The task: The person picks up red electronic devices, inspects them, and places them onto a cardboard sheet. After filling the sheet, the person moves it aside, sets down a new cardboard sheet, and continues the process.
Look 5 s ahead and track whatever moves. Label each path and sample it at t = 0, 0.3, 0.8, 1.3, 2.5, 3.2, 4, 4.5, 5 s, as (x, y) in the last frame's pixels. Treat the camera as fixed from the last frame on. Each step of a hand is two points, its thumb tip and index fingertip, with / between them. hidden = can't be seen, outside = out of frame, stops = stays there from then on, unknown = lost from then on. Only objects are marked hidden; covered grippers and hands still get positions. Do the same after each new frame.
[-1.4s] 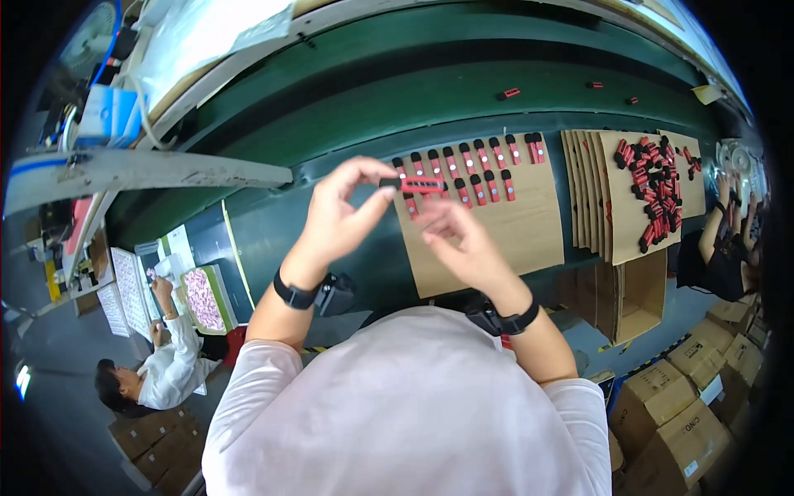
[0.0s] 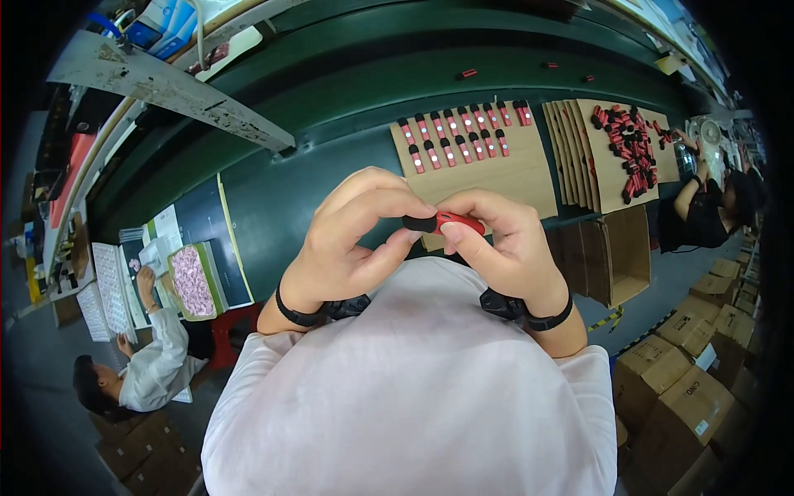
red device with black cap: (444, 223) (447, 228) (459, 237) (456, 230) (517, 141) stops
red device with black cap: (466, 74) (466, 74) (466, 74) (466, 74) (466, 74) (438, 47) (452, 183) (464, 183) (499, 150)
left hand: (403, 233)/(419, 210) (414, 241)/(426, 212) (428, 246)/(437, 217) (425, 237)/(438, 210) (391, 97)/(386, 91) (396, 111)/(397, 105) (433, 221)/(434, 193) (428, 220)/(424, 187) (434, 159)/(437, 139)
right hand: (448, 235)/(436, 218) (452, 241)/(442, 224) (458, 247)/(456, 223) (458, 237)/(454, 216) (519, 158)/(526, 155) (485, 154)/(484, 136) (461, 227)/(464, 191) (463, 223)/(468, 188) (488, 175)/(491, 162)

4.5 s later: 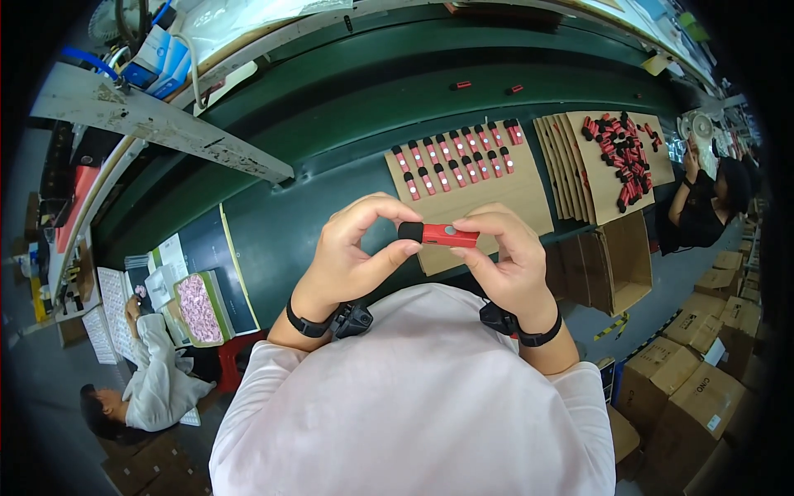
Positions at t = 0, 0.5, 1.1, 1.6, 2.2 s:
red device with black cap: (438, 234) (481, 186) (514, 164) (516, 162) (525, 142)
red device with black cap: (462, 86) (462, 86) (462, 86) (437, 83) (450, 90)
left hand: (419, 253)/(414, 222) (426, 190)/(427, 169) (397, 102)/(395, 98) (414, 107)/(409, 99) (416, 115)/(416, 111)
right hand: (453, 254)/(456, 221) (480, 199)/(483, 186) (515, 172)/(520, 170) (519, 177)/(524, 167) (497, 174)/(503, 154)

